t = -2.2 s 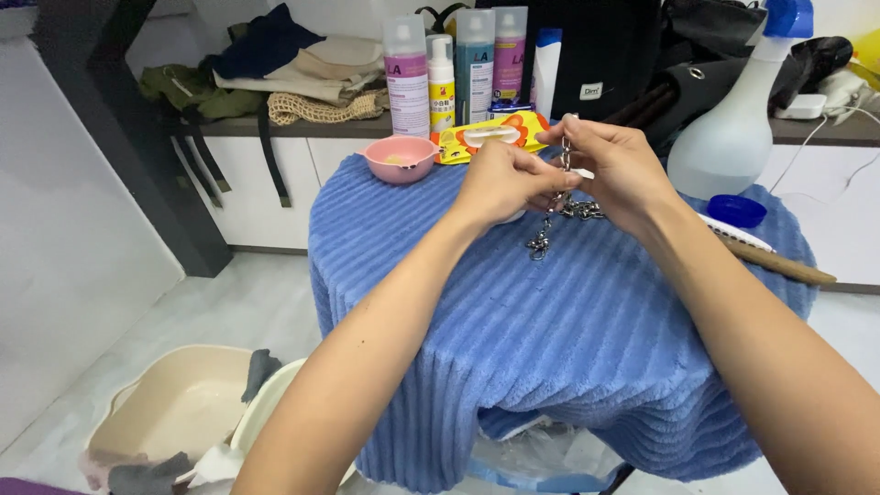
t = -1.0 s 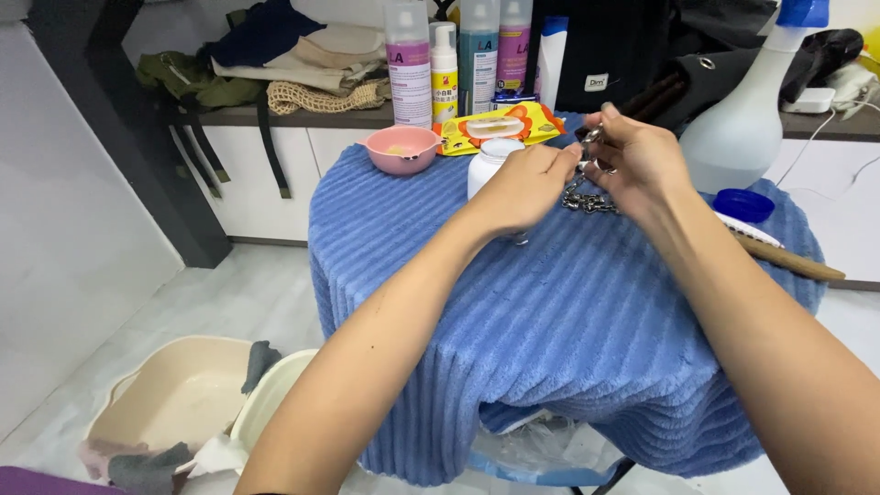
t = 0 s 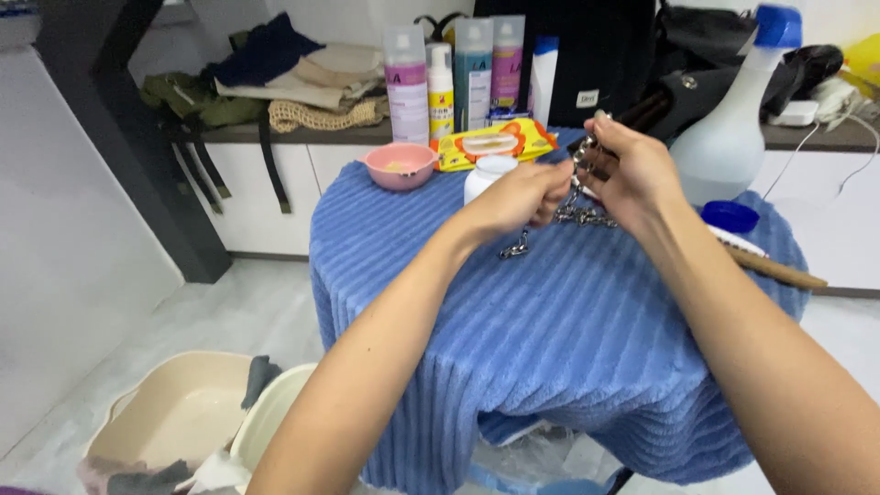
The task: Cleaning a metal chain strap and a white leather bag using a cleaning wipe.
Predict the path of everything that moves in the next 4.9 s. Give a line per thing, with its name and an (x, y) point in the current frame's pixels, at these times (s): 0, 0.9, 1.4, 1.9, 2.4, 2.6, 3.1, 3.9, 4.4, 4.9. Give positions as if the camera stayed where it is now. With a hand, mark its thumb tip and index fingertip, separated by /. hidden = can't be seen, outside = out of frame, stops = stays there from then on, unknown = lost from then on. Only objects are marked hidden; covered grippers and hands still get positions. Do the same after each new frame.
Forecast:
silver metal chain strap: (572, 182) (553, 208) (574, 180) (534, 222) (561, 172) (570, 164) (540, 193) (522, 207) (553, 198) (555, 197)
left hand: (571, 163)/(555, 196) (567, 161)/(554, 192) (570, 198)/(579, 219) (558, 160)/(556, 192) (559, 155)/(538, 192) (564, 158)/(546, 193) (563, 166)/(570, 185) (543, 175)/(543, 165) (513, 135)/(498, 133) (493, 129)/(492, 156)
right hand: (596, 119)/(583, 126) (579, 123)/(567, 127) (622, 106)/(607, 110) (553, 147)/(538, 150) (587, 124)/(576, 123) (611, 111)/(602, 111) (585, 140)/(581, 151) (553, 130)/(540, 201) (549, 150)/(533, 153) (556, 139)/(540, 146)

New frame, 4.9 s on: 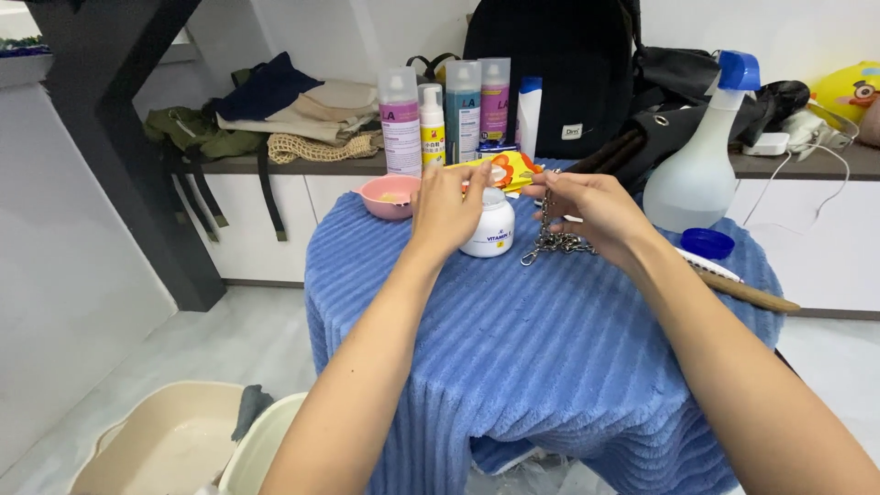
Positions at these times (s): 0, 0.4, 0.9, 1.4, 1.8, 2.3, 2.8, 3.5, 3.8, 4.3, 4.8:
silver metal chain strap: (545, 224) (545, 221) (545, 221) (546, 221) (545, 221) (546, 219) (551, 218) (550, 218) (540, 214) (523, 220) (529, 204)
left hand: (485, 162)/(485, 187) (515, 196)/(494, 226) (518, 240)/(482, 212) (520, 214)/(489, 192) (517, 177)/(494, 186) (530, 193)/(523, 187) (526, 203)/(518, 190) (528, 196)/(530, 196) (526, 200)/(529, 193) (540, 196)/(542, 216) (531, 190)/(541, 220)
right hand: (544, 172)/(530, 177) (540, 167)/(524, 183) (539, 168)/(525, 185) (539, 169)/(526, 186) (540, 167)/(525, 184) (543, 164)/(529, 182) (551, 158)/(531, 178) (550, 156)/(536, 177) (549, 153)/(534, 166) (527, 171)/(516, 178) (538, 167)/(529, 172)

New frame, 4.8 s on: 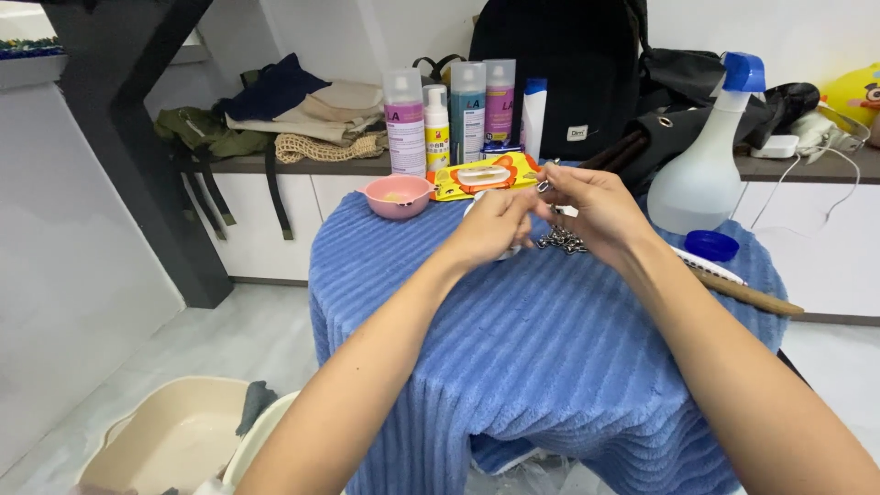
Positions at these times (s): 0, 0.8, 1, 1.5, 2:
silver metal chain strap: (533, 206) (547, 198) (542, 192) (564, 205) (529, 226)
left hand: (536, 192)/(545, 222) (540, 213)/(548, 228) (531, 197)/(536, 224) (537, 229)/(544, 239) (536, 195)/(549, 191)
right hand: (543, 169)/(534, 174) (575, 153)/(565, 160) (587, 147)/(574, 156) (587, 142)/(574, 150) (523, 184)/(512, 181)

